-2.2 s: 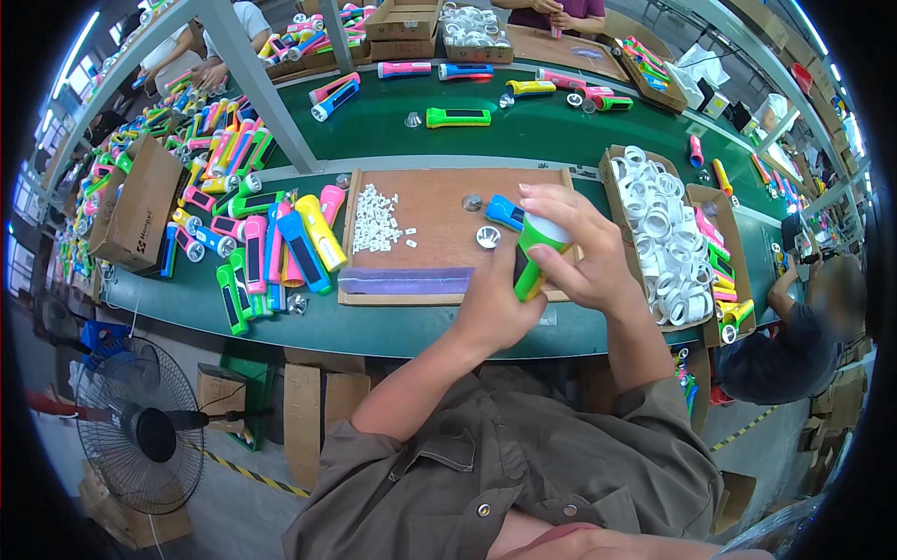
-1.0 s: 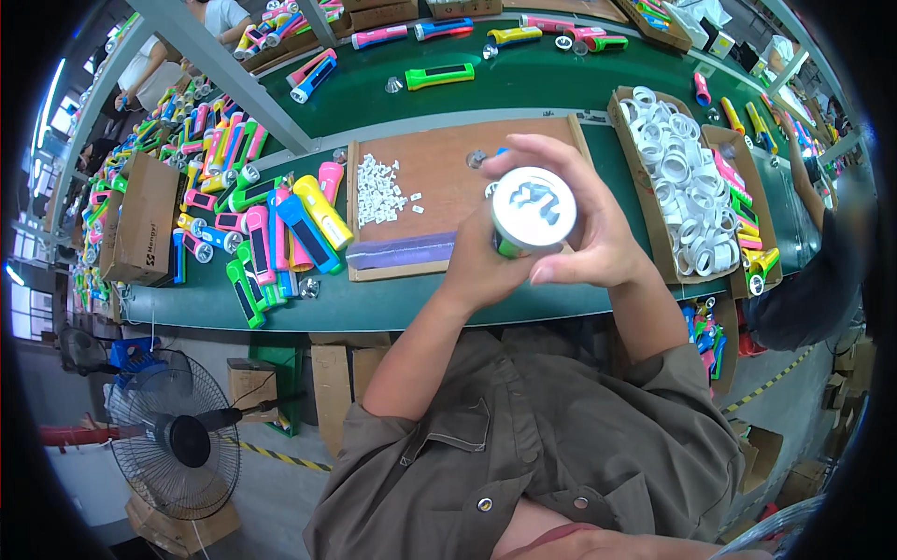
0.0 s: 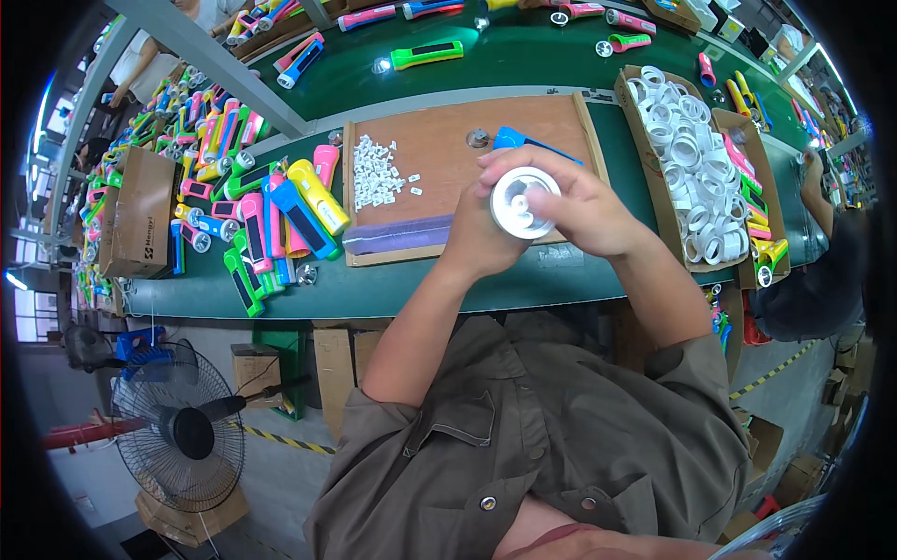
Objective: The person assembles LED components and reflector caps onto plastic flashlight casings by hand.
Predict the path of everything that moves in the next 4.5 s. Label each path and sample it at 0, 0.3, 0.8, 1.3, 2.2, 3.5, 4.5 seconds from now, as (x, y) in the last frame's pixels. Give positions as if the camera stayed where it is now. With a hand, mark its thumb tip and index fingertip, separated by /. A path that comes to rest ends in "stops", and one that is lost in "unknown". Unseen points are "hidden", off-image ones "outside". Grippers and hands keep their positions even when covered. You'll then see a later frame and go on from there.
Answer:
green and yellow flashlight: (523, 206) (524, 195) (538, 261) (515, 204) (497, 151) (489, 28) (489, 28)
green and yellow flashlight: (428, 55) (428, 55) (428, 55) (428, 55) (428, 55) (426, 16) (520, 309)
left hand: (546, 224)/(541, 189) (547, 212)/(543, 178) (552, 288)/(571, 236) (547, 213)/(527, 182) (529, 165)/(513, 143) (414, 50)/(410, 20) (470, 348)/(440, 315)
right hand: (527, 189)/(485, 181) (567, 178)/(511, 139) (523, 293)/(512, 291) (508, 266)/(500, 108) (454, 153)/(501, 101) (607, 262)/(604, 253) (568, 279)/(575, 255)

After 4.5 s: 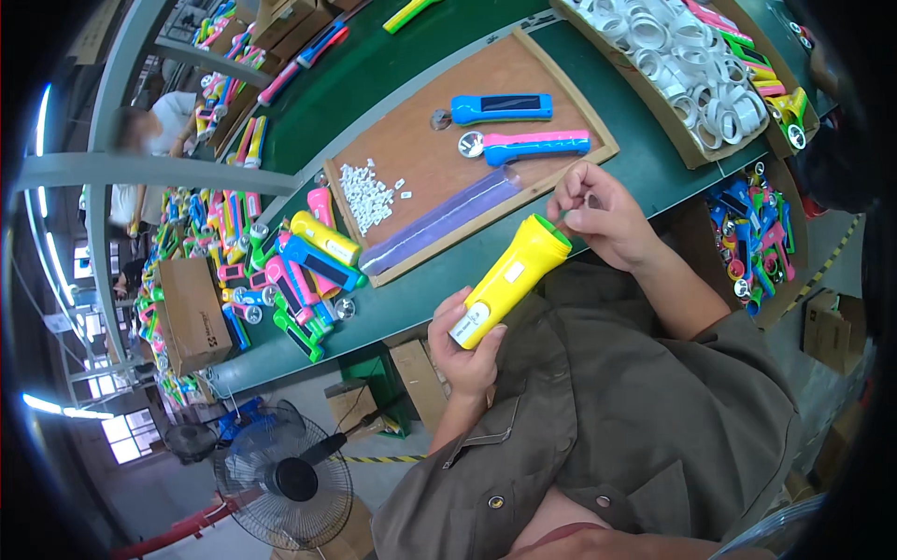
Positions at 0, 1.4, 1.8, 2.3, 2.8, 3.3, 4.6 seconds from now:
green and yellow flashlight: (510, 280) (540, 267) (547, 268) (543, 270) (486, 291) (488, 299) (529, 285)
silver reflector cup: hidden (550, 252) (554, 254) (549, 256) (478, 268) (481, 265) (530, 250)
clear plastic lens disc: hidden hidden hidden hidden hidden (528, 170) (554, 194)
left hand: (501, 328)/(457, 306) (578, 312)/(543, 274) (579, 312)/(542, 261) (581, 308)/(567, 277) (525, 301)/(496, 276) (529, 300)/(495, 272) (567, 297)/(544, 262)
right hand: (566, 224)/(569, 195) (576, 299)/(580, 257) (579, 297)/(577, 269) (575, 290)/(570, 273) (517, 191)/(504, 153) (539, 170)/(525, 153) (567, 181)/(554, 181)

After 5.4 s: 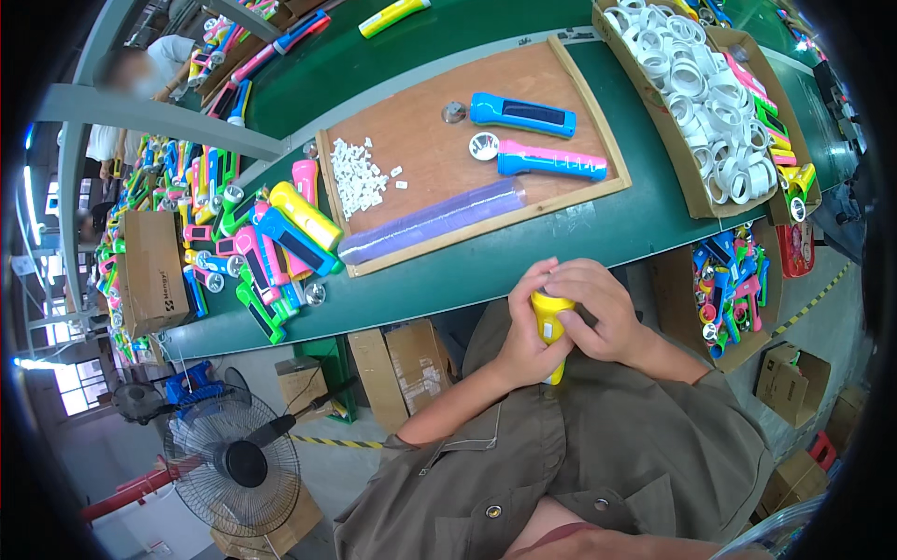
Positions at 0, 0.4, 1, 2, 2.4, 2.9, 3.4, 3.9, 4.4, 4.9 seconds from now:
green and yellow flashlight: (552, 330) (552, 333) (553, 324) (555, 318) (563, 324) (559, 319) (557, 333) (554, 331) (580, 277) (591, 278)
silver reflector cup: (548, 283) (556, 286) (555, 283) (554, 275) (573, 285) hidden hidden hidden hidden hidden
clear plastic lens disc: (560, 263) (557, 282) (555, 279) (554, 273) (575, 282) hidden hidden hidden hidden hidden
white plastic ring cap: hidden hidden hidden hidden (681, 167) (576, 275) (562, 304) (566, 295) (602, 193) (611, 196)
left hand: (573, 324)/(545, 274) (571, 337)/(546, 281) (570, 335)/(545, 283) (568, 326)/(547, 270) (575, 344)/(563, 275) (571, 329)/(552, 273) (573, 340)/(535, 282) (570, 335)/(561, 297) (610, 303)/(609, 248) (615, 305)/(620, 248)
right hand: (562, 313)/(558, 289) (565, 313)/(565, 287) (562, 314)/(567, 282) (718, 137)/(718, 122) (674, 201)/(681, 162) (563, 300)/(567, 254) (550, 324)/(559, 275) (553, 310)/(555, 267) (589, 240)/(585, 174) (600, 236)/(595, 173)

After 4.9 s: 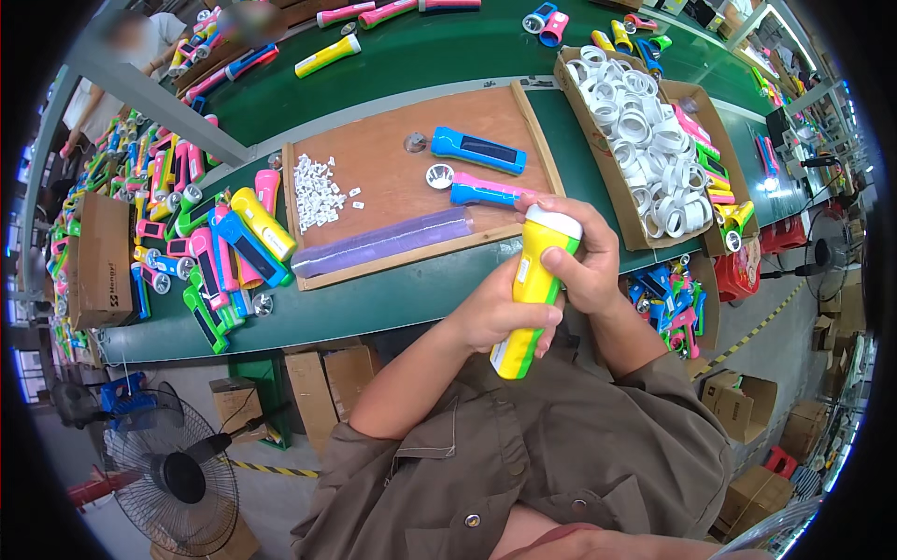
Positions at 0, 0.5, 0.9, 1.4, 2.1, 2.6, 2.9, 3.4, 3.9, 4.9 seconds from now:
green and yellow flashlight: (534, 293) (523, 264) (539, 285) (552, 248) (540, 289) (528, 227) (524, 285) (514, 219) (450, 275) (472, 302)
white plastic ring cap: (554, 220) (545, 202) (574, 222) (581, 215) (577, 224) (552, 188) (568, 214) (536, 181) (521, 215) (486, 287)
left hand: (556, 316)/(560, 269) (534, 307)/(529, 254) (524, 340)/(566, 297) (534, 291)/(531, 240) (541, 339)/(569, 292) (519, 268)/(510, 223) (529, 330)/(553, 285) (506, 259)/(494, 211) (462, 309)/(433, 278) (471, 326)/(454, 296)
right hand: (543, 254)/(541, 200) (530, 228)/(529, 183) (560, 256)/(557, 200) (622, 182)/(560, 188) (556, 270)/(505, 235) (541, 138)/(508, 174) (545, 212)/(524, 228) (553, 118)/(496, 158) (458, 246)/(440, 238) (482, 286)/(450, 244)

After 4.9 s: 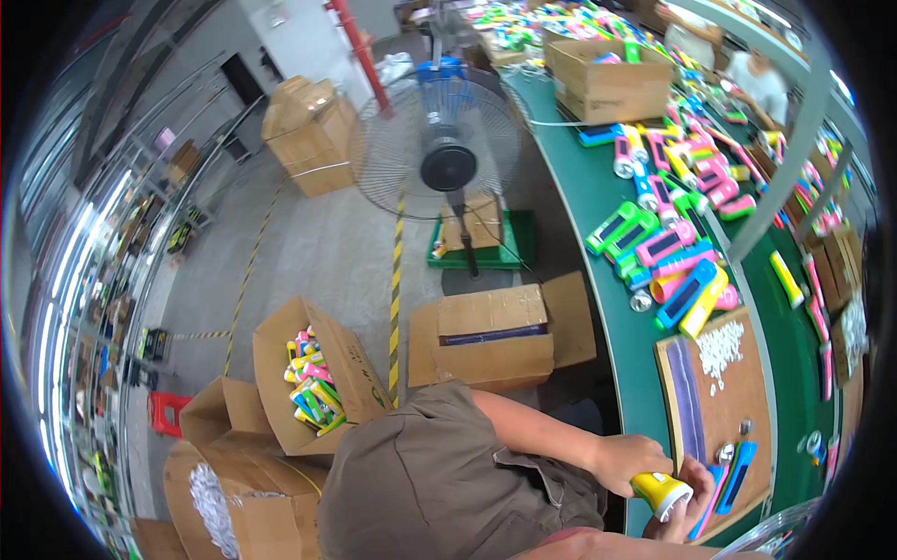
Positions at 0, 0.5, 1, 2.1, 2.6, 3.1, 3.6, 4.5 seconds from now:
green and yellow flashlight: (657, 491) (674, 484) (674, 481) (681, 471) (686, 478) (684, 460) (676, 479) (686, 470)
white plastic ring cap: (674, 501) (686, 484) (687, 481) (696, 469) (694, 481) (692, 463) (683, 484) (698, 468)
left hand: (630, 492)/(658, 476) (662, 498)/(675, 491) (665, 495)/(679, 483) (663, 487)/(681, 476) (669, 490)/(685, 479) (666, 474)/(682, 459) (665, 498)/(688, 481) (668, 491)/(687, 479)
right hand: (683, 500)/(701, 467) (710, 497)/(704, 459) (695, 477)/(702, 456) (694, 476)/(710, 447) (695, 485)/(706, 458) (706, 451)/(715, 418) (685, 485)/(696, 454) (705, 466)/(710, 446)

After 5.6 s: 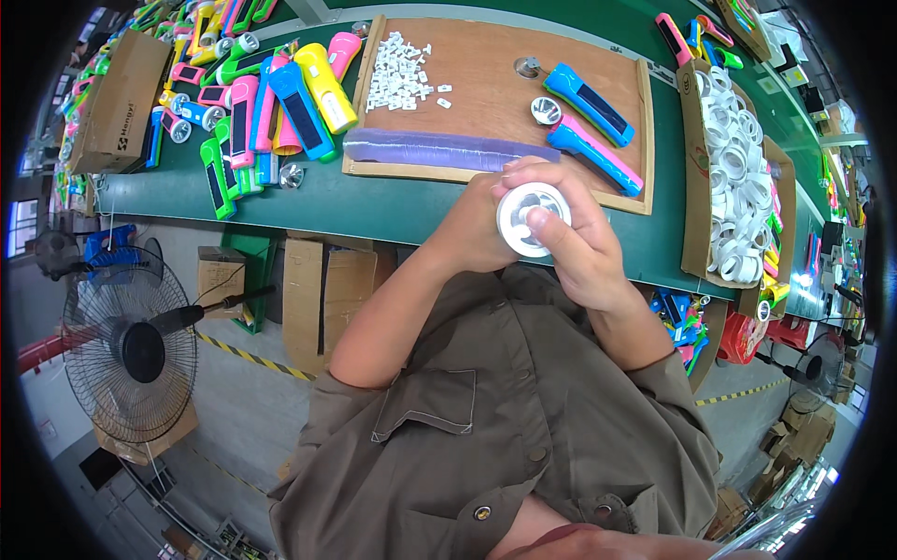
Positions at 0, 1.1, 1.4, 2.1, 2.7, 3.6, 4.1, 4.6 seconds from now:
green and yellow flashlight: (531, 221) (537, 231) (537, 287) (551, 172) (569, 180) outside stops
white plastic ring cap: (534, 220) (559, 232) (573, 207) (599, 154) (475, 10) outside stops
pink and green flashlight: outside outside outside outside outside outside outside (454, 257)
left hand: (547, 243)/(549, 209) (558, 247)/(562, 214) (540, 307)/(547, 266) (546, 222)/(538, 190) (560, 206)/(550, 170) outside outside (428, 194)/(412, 130)
right hand: (531, 215)/(512, 180) (525, 284)/(541, 179) (560, 297)/(560, 286) (652, 89)/(570, 99) (589, 141)/(579, 158) (618, 258)/(636, 255) (623, 250)/(639, 246) (628, 238)/(632, 221)

